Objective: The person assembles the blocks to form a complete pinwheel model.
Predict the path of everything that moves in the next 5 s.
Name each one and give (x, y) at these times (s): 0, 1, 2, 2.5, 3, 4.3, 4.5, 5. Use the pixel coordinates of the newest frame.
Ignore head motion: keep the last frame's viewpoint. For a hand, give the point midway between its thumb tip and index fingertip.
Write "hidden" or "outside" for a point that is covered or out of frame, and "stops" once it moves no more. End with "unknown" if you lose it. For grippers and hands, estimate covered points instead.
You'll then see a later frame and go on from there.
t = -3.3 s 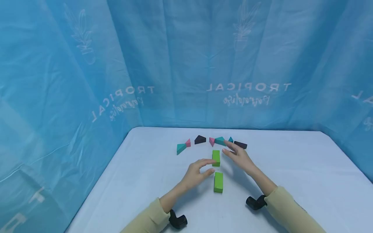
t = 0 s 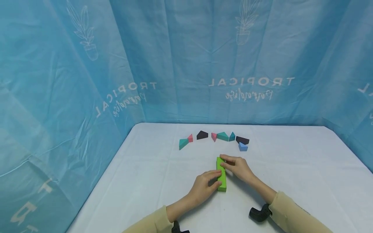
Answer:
light blue triangular block: (243, 147) (243, 147) (242, 146) (242, 146) (243, 141) (220, 145) (219, 146) (219, 151)
right hand: (216, 159) (225, 147) (239, 144) (239, 145) (240, 139) (217, 143) (216, 145) (215, 149)

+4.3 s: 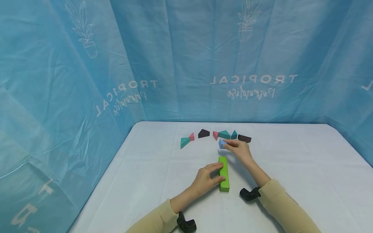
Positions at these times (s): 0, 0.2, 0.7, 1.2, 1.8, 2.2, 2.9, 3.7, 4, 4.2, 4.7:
light blue triangular block: (222, 144) (221, 145) (221, 150) (221, 151) (221, 154) stops
right hand: (219, 142) (218, 144) (217, 148) (216, 147) (215, 151) (216, 152) (233, 131) (239, 135) stops

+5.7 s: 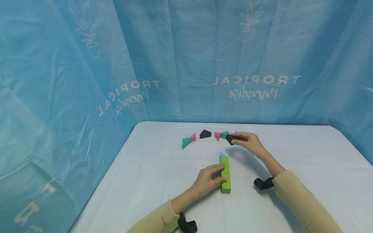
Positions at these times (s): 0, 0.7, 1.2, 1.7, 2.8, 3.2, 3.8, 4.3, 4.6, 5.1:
dark brown quadrilateral block: (231, 139) (226, 147) (227, 152) stops
right hand: (227, 138) (222, 146) (222, 150) (224, 147) (223, 150) (224, 145) (234, 130) stops

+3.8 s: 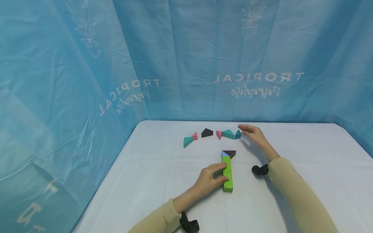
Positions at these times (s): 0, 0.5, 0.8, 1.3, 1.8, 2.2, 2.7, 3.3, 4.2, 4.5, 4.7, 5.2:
dark teal triangular block: (238, 135) (238, 135) (238, 135) (237, 134) (233, 132) (227, 138) (225, 143) (226, 146) stops
right hand: (235, 128) (235, 130) (233, 131) (234, 129) (230, 128) (225, 134) (223, 140) (222, 143) (221, 143) (222, 144) (222, 144) (227, 135)

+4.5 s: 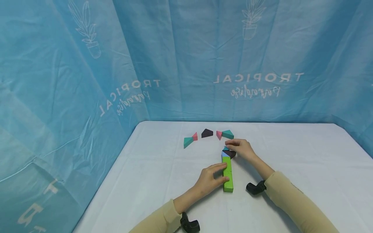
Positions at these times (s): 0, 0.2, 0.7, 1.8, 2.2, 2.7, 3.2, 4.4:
right hand: (222, 144) (222, 145) (227, 135) (225, 131) (226, 130) (227, 134) stops

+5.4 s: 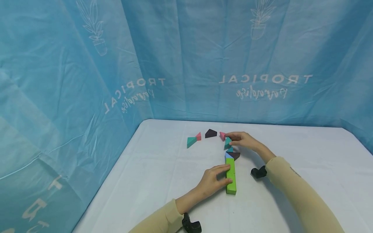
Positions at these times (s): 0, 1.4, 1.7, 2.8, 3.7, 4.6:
right hand: (223, 139) (223, 140) (223, 141) (224, 139) (229, 166) (228, 167)

